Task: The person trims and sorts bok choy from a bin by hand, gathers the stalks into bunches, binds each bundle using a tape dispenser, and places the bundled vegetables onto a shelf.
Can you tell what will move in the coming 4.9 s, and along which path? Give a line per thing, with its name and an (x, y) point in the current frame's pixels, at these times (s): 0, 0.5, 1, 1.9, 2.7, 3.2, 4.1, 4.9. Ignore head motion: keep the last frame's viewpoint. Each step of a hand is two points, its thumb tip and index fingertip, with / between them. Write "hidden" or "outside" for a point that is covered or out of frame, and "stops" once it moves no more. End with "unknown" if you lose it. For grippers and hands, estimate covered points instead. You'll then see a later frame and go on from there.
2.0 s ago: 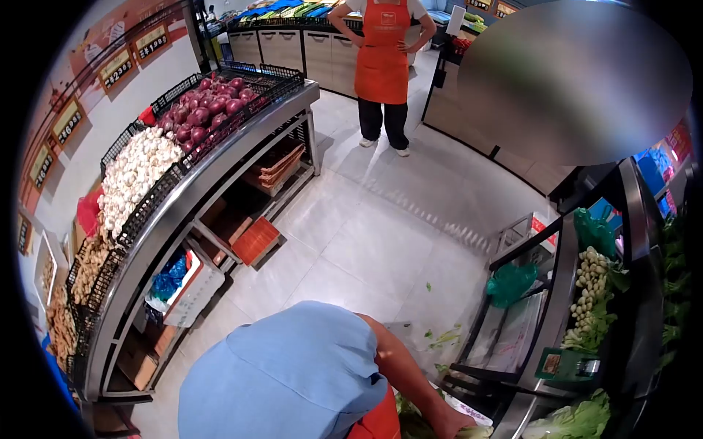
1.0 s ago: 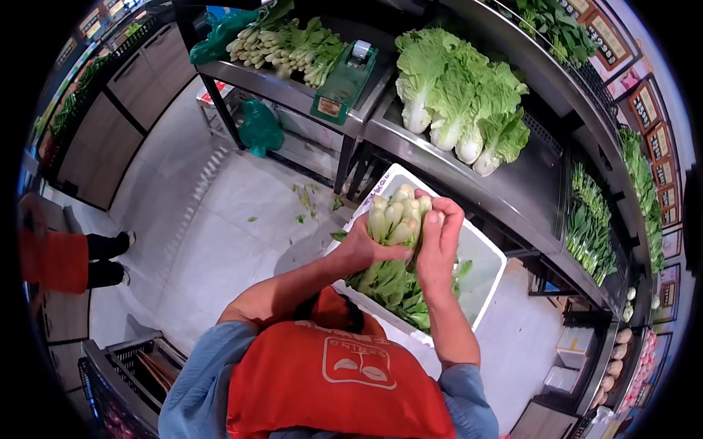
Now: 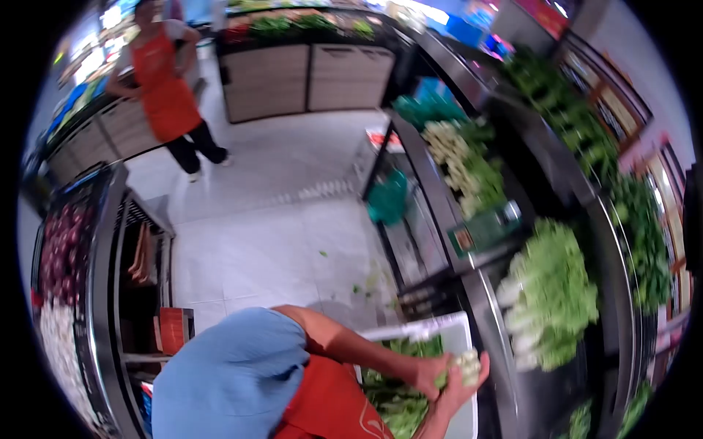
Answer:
large bok choy bunch: (439, 371) (431, 351) (421, 350) (395, 312) (378, 203) (401, 209) (404, 205) (385, 177)
left hand: (431, 404)/(454, 366) (428, 373)/(441, 347) (426, 368)/(433, 351) (408, 334)/(425, 324) (389, 200)/(398, 199) (417, 210)/(424, 205) (416, 206)/(416, 201) (389, 186)/(396, 175)
right hand: (450, 373)/(483, 359) (431, 350)/(467, 336) (424, 344)/(455, 335) (414, 304)/(441, 293) (386, 193)/(398, 205) (425, 192)/(421, 200) (427, 190)/(426, 197) (411, 164)/(419, 171)

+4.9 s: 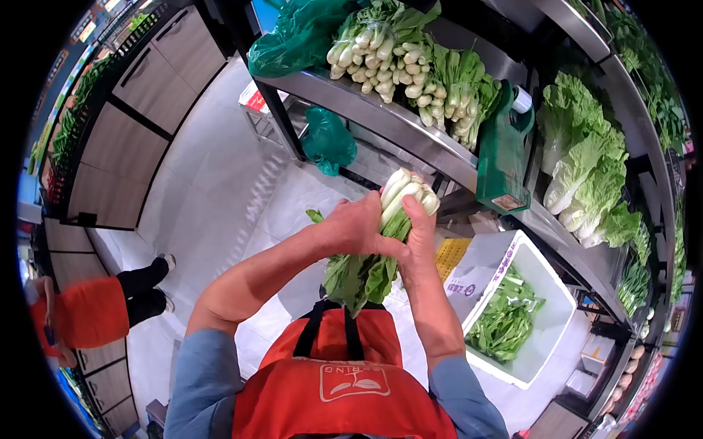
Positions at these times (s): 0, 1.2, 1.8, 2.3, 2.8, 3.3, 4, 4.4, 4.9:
large bok choy bunch: (379, 241) (400, 211) (423, 239) (486, 202) (486, 216) (435, 277) (435, 279) (422, 281) (380, 243)
clear tape strip: hidden hidden hidden (525, 197) (534, 283) (480, 254) (481, 250) (465, 262) (443, 286)
left hand: (402, 257)/(376, 201) (404, 247)/(409, 180) (426, 247)/(434, 211) (503, 209)/(498, 181) (499, 253)/(515, 226) (451, 308)/(471, 296) (451, 305)/(464, 294) (439, 300)/(447, 292) (405, 263)/(412, 237)
right hand: (408, 198)/(411, 176) (382, 214)/(415, 145) (542, 171)/(539, 171) (534, 204)/(527, 211) (529, 315)/(519, 329) (495, 252)/(490, 261) (507, 203)/(499, 204) (494, 216)/(488, 221) (445, 332)/(442, 328)

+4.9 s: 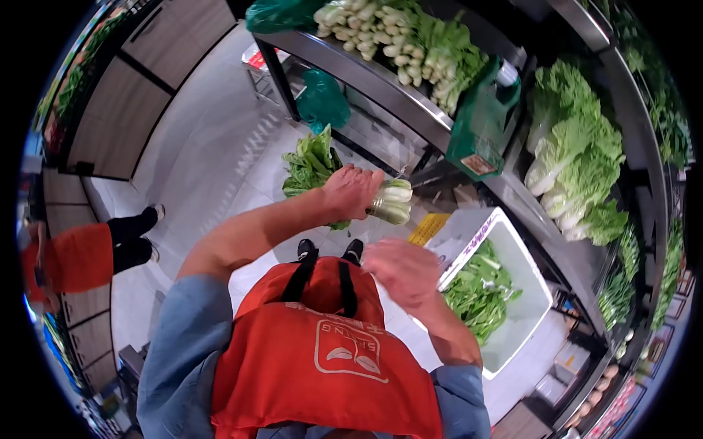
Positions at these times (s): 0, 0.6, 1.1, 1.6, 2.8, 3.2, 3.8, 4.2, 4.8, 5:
large bok choy bunch: (341, 184) (290, 195) (291, 244) (396, 183) (307, 204) (304, 197) (313, 192) (275, 182) (242, 173) (254, 176)
clear tape strip: (379, 214) (325, 162) (345, 151) (352, 209) (308, 226) (310, 225) (322, 220) (278, 216) (214, 219) (220, 219)
torn leaf scraps: hidden hidden hidden hidden hidden hidden hidden hidden (330, 133) (345, 134)
left hand: (363, 208)/(372, 182) (309, 201)/(342, 185) (312, 163)/(371, 196) (328, 205)/(357, 239) (305, 214)/(313, 222) (316, 221)/(313, 221) (320, 238)/(313, 212) (268, 199)/(304, 193) (207, 189)/(261, 203) (215, 186)/(269, 208)
right hand: (377, 265)/(374, 260) (335, 265)/(337, 260) (362, 170)/(368, 170) (376, 177)/(366, 175) (344, 213)/(338, 218) (330, 214)/(326, 216) (317, 219)/(331, 208) (276, 237)/(295, 202) (324, 144)/(332, 115) (346, 115)/(351, 105)

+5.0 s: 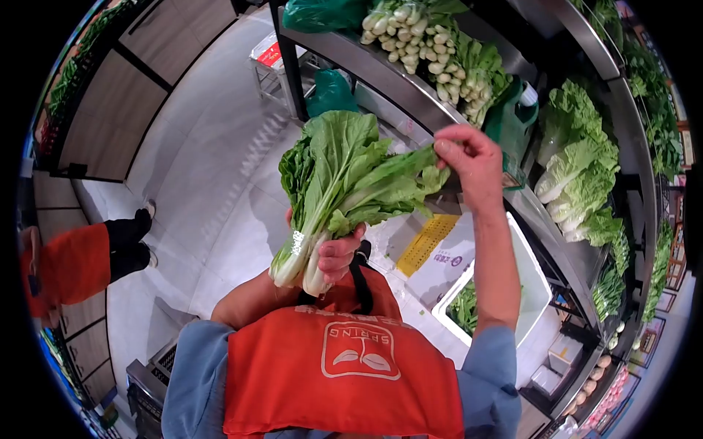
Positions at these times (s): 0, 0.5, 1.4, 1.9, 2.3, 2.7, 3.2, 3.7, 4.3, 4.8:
large bok choy bunch: (341, 198) (370, 205) (444, 229) (470, 224) (468, 210) (483, 213) (471, 209) (451, 213) (449, 218) (467, 144)
clear tape strip: (301, 244) (338, 258) (438, 286) (468, 286) (474, 271) (491, 267) (479, 260) (457, 271) (452, 271) (477, 206)
torn leaf scraps: (433, 162) (461, 187) (531, 244) (541, 214) (536, 233) (546, 211) (537, 212) (526, 216) (514, 211) (450, 260)
left hand: (287, 206)/(360, 232) (325, 214)/(401, 240) (427, 240)/(481, 270) (462, 241)/(503, 267) (464, 226)/(507, 248) (483, 225)/(517, 253) (468, 220)/(507, 248) (444, 230)/(488, 255) (457, 243)/(480, 260) (502, 179)/(489, 178)
right hand: (436, 145)/(438, 135) (446, 211)/(455, 188) (534, 220)/(531, 211) (548, 196)/(548, 199) (542, 221)/(538, 209) (548, 200)/(547, 196) (541, 193)/(537, 187) (532, 193)/(529, 193) (523, 189)/(517, 186) (443, 244)/(444, 245)

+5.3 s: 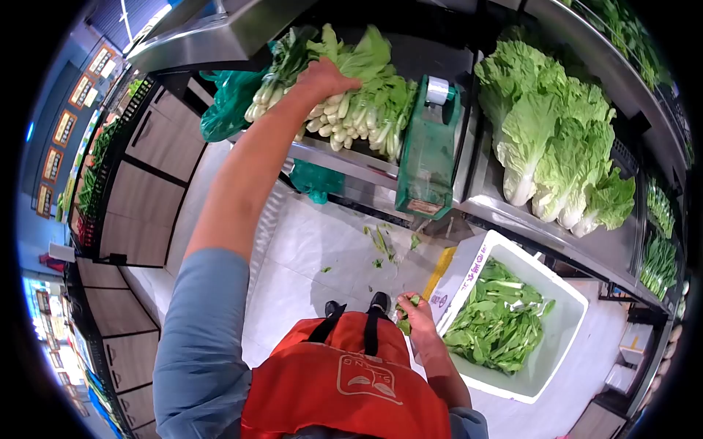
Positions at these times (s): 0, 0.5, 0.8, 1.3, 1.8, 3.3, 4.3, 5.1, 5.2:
torn leaf scraps: (408, 316) (406, 347) (407, 397) (505, 413) hidden hidden hidden hidden hidden
small bok choy bunch: hidden hidden hidden hidden hidden (496, 328) (530, 324) (492, 338) (494, 335)
left hand: (367, 86)/(334, 67) (317, 120)/(303, 99) (308, 294)/(308, 294) (389, 318)/(390, 309) (467, 347)/(478, 334) (479, 345)/(487, 337) (495, 320)/(497, 316) (500, 326)/(498, 323) (500, 328)/(498, 326)
right hand: (398, 297)/(402, 299) (408, 326)/(408, 326) (414, 381)/(415, 377) (528, 398)/(523, 397) (532, 341)/(536, 341) (492, 346)/(495, 337) (545, 321)/(543, 314) (498, 328)/(500, 320) (500, 329)/(502, 321)

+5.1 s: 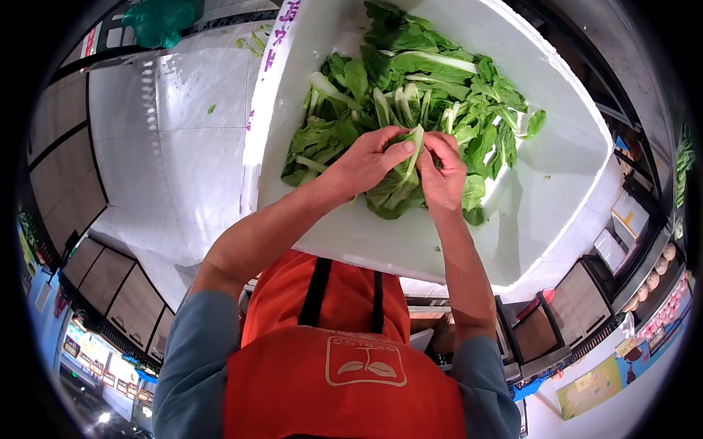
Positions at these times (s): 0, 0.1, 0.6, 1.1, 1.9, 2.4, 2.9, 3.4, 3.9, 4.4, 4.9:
small bok choy bunch: (401, 173) (405, 167) (403, 163) (386, 136) (412, 208) (417, 202) (415, 197) (415, 190) (391, 151) (414, 173) (415, 194)
left hand: (412, 146)/(415, 138) (415, 152)/(415, 144) (420, 167)/(417, 163) (403, 129)/(403, 134) (414, 220)/(420, 202) (421, 221)/(420, 202) (417, 218)/(413, 199) (421, 212)/(416, 192) (418, 159)/(414, 144) (428, 193)/(429, 156) (417, 220)/(425, 199)
right hand: (418, 149)/(422, 129) (423, 153)/(427, 134) (441, 160)/(446, 147) (521, 140)/(524, 133) (419, 114)/(423, 109) (517, 132)/(514, 128) (411, 125)/(421, 116) (417, 130)/(423, 112) (514, 147)/(499, 134) (436, 157)/(419, 136) (388, 110)/(396, 98)

